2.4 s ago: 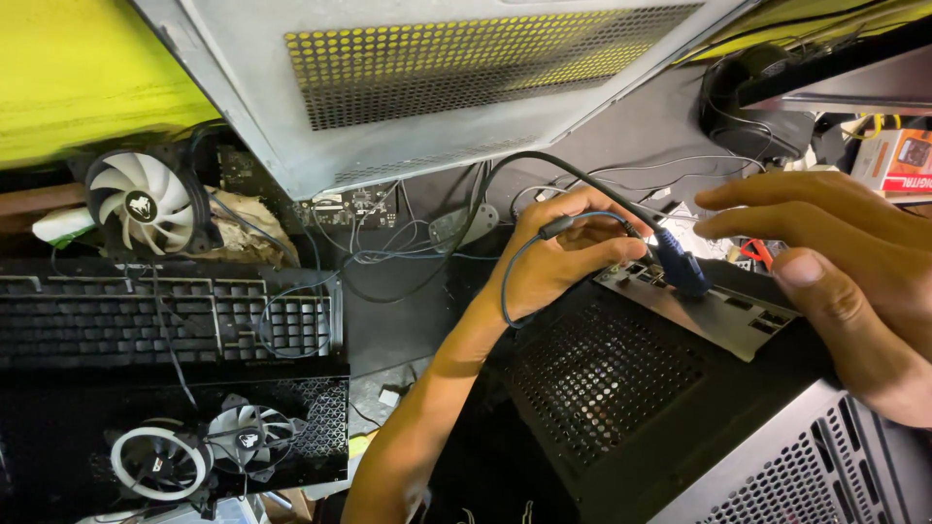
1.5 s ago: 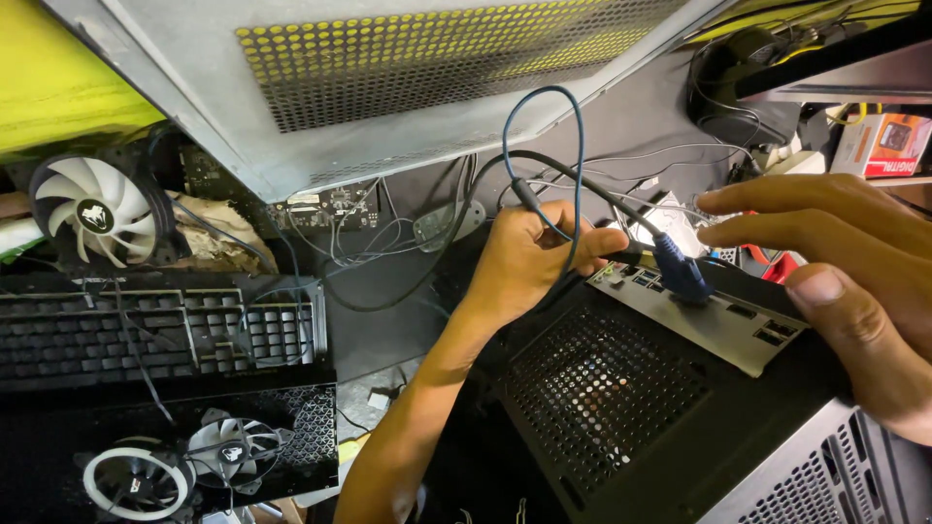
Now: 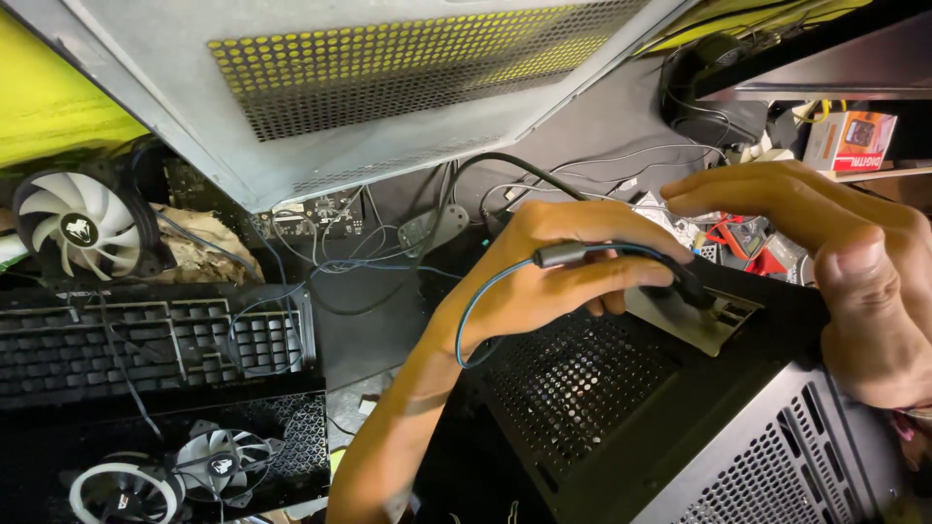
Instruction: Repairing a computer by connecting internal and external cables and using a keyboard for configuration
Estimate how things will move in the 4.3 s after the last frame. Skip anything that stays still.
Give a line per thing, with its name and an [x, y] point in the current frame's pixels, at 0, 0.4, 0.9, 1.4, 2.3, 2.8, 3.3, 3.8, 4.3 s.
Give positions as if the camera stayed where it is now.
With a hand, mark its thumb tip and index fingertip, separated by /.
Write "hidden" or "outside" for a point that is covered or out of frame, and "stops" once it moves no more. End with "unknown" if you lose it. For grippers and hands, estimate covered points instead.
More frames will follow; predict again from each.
black backlit keyboard: [153, 344] [153, 344] [153, 344] [153, 344] [153, 344] [153, 344] [153, 344] [153, 344] [75, 341]
blue USB cable: [550, 258] [565, 249] [567, 247] [566, 250] [589, 264] [570, 224] [564, 189] [558, 152] [558, 152]
left hand: [665, 276]/[683, 267] [689, 278]/[709, 265] [698, 279]/[719, 265] [703, 275]/[721, 266] [716, 279]/[739, 272] [581, 265]/[596, 236] [349, 416]/[360, 381] [237, 383]/[227, 370] [269, 387]/[264, 371]
right hand: [870, 248]/[679, 210] [873, 239]/[689, 200] [881, 245]/[700, 207] [883, 246]/[700, 202] [864, 229]/[695, 197] [814, 329]/[695, 242] [380, 431]/[374, 405] [233, 398]/[209, 356] [190, 353]/[184, 315]

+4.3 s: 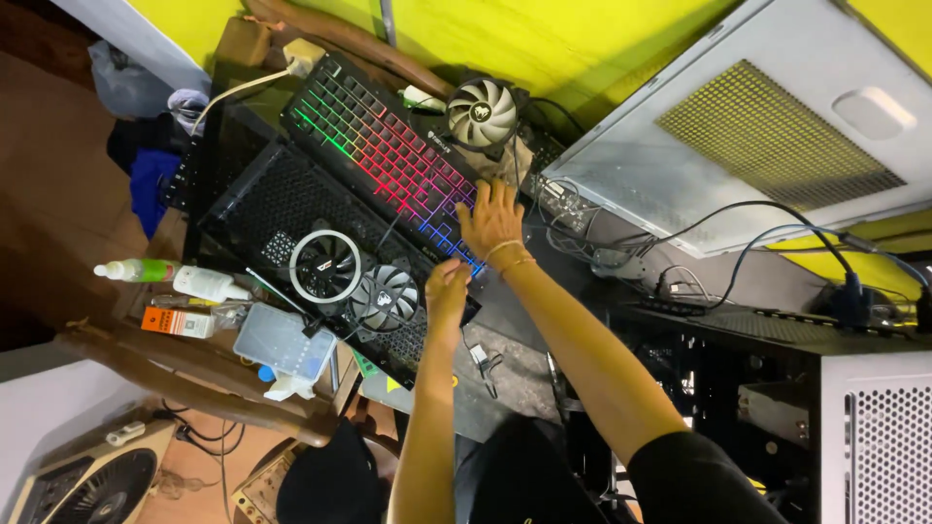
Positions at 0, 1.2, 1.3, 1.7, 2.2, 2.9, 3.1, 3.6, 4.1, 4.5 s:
black backlit keyboard: [393, 163] [431, 187] [437, 189] [447, 211] [438, 227] [508, 262] [506, 259] [459, 249] [433, 237] [433, 233]
left hand: [470, 268]/[460, 262] [462, 271]/[445, 263] [465, 267]/[443, 264] [440, 248]/[430, 268] [418, 265]/[435, 264] [476, 283]/[487, 281] [483, 280]/[493, 280] [472, 294]/[460, 287] [453, 288]/[436, 288] [466, 290]/[438, 285]
right hand: [459, 209]/[477, 187] [473, 213]/[507, 193] [470, 215]/[504, 188] [489, 225]/[516, 209] [548, 244]/[579, 228] [620, 246]/[599, 252] [623, 242]/[607, 246] [535, 247]/[538, 243] [487, 281]/[492, 251] [480, 290]/[482, 257]

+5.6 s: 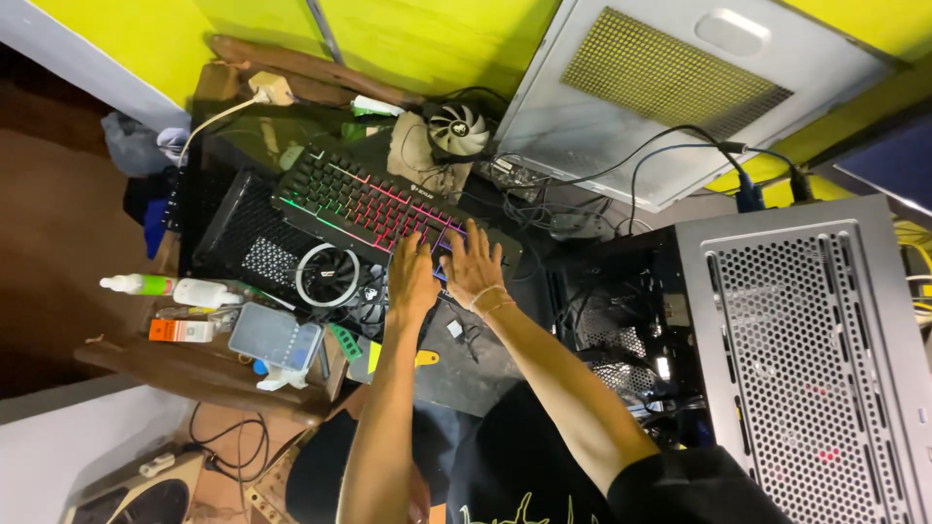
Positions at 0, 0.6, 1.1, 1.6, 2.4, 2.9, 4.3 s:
left hand: [429, 272]/[427, 247] [442, 263]/[454, 245] [427, 250]/[432, 227] [340, 185]/[329, 173] [353, 149]/[321, 145] [363, 172]/[330, 147] [372, 196]/[355, 164]
right hand: [444, 259]/[446, 233] [475, 264]/[472, 251] [454, 252]/[448, 233] [434, 234]/[430, 213] [438, 254]/[443, 219] [440, 258]/[446, 223] [422, 256]/[426, 224]

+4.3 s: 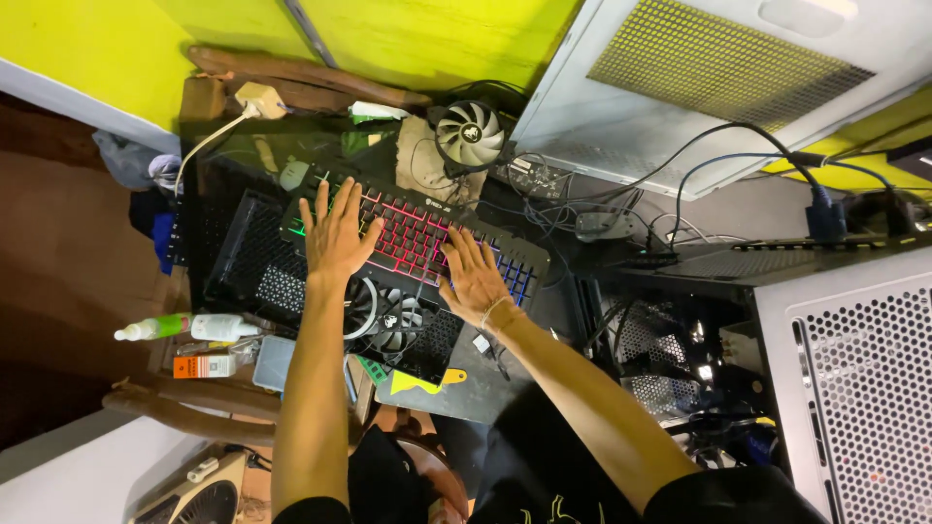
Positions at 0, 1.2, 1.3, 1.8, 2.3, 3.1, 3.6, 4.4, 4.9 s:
left hand: [380, 221]/[358, 187] [408, 239]/[378, 209] [418, 236]/[390, 207] [525, 278]/[513, 238] outside/[864, 481] [650, 241]/[643, 249] [624, 226]/[632, 232] [622, 239]/[648, 243] [623, 239]/[649, 244]
right hand: [439, 281]/[440, 247] [448, 285]/[442, 256] [448, 273]/[441, 244] [524, 281]/[513, 263] outside outside/[909, 209] outside/[916, 153] outside/[895, 152] outside/[875, 168]

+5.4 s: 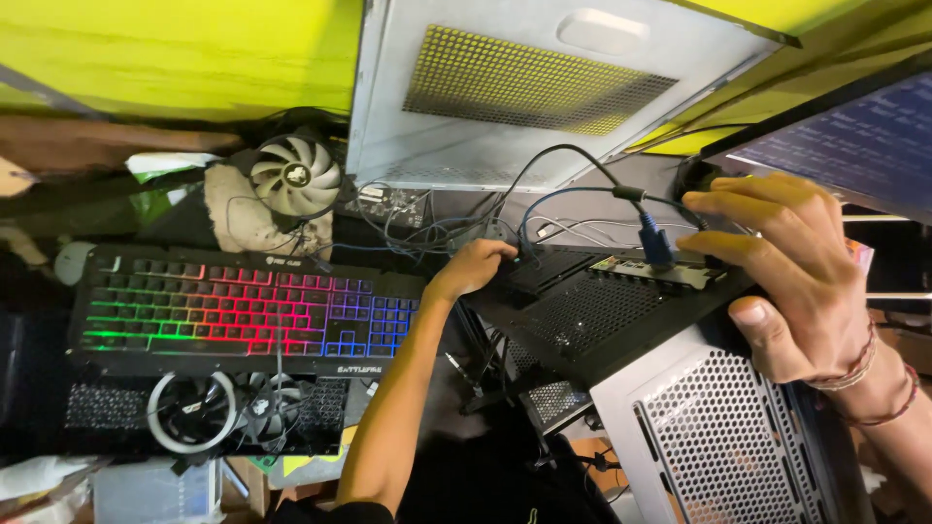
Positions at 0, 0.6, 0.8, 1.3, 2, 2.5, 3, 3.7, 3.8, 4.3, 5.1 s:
left hand: [494, 258]/[518, 255] [230, 316]/[236, 273] [109, 382]/[68, 340] [134, 398]/[132, 356] [141, 402]/[135, 361] [141, 405]/[135, 364] [183, 384]/[159, 356] [308, 348]/[289, 333] [274, 339]/[247, 328] [210, 302]/[166, 276] [275, 294]/[186, 269]
right hand: [748, 321]/[687, 250] [358, 287]/[371, 276] [267, 296]/[283, 283] [339, 355]/[356, 341] [342, 354]/[331, 322] [342, 355]/[335, 320] [349, 340]/[348, 317] [352, 343]/[352, 319] [361, 352]/[356, 325] [348, 354]/[342, 332] [334, 356]/[335, 327]

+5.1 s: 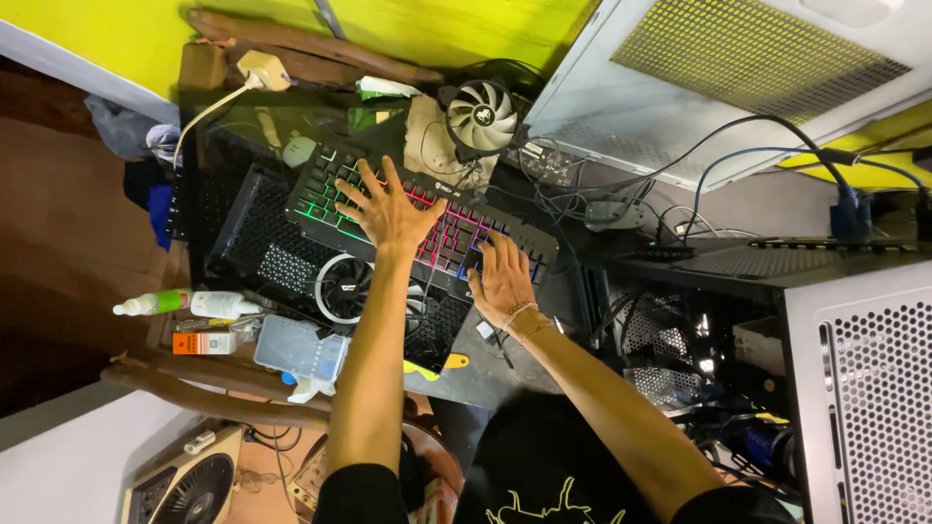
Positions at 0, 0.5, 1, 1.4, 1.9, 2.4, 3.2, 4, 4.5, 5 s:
left hand: [445, 202]/[386, 163] [457, 200]/[386, 162] [462, 202]/[392, 162] [464, 202]/[394, 161] [462, 205]/[396, 161] [462, 202]/[396, 162] [464, 203]/[397, 164] [453, 208]/[396, 172] [392, 212]/[344, 218] [401, 229]/[400, 229]
right hand: [472, 273]/[480, 247] [457, 299]/[478, 246] [459, 298]/[480, 243] [460, 299]/[481, 242] [461, 301]/[480, 243] [460, 300]/[480, 243] [461, 302]/[481, 242] [462, 298]/[480, 245] [530, 242]/[563, 251] [577, 264]/[553, 278]

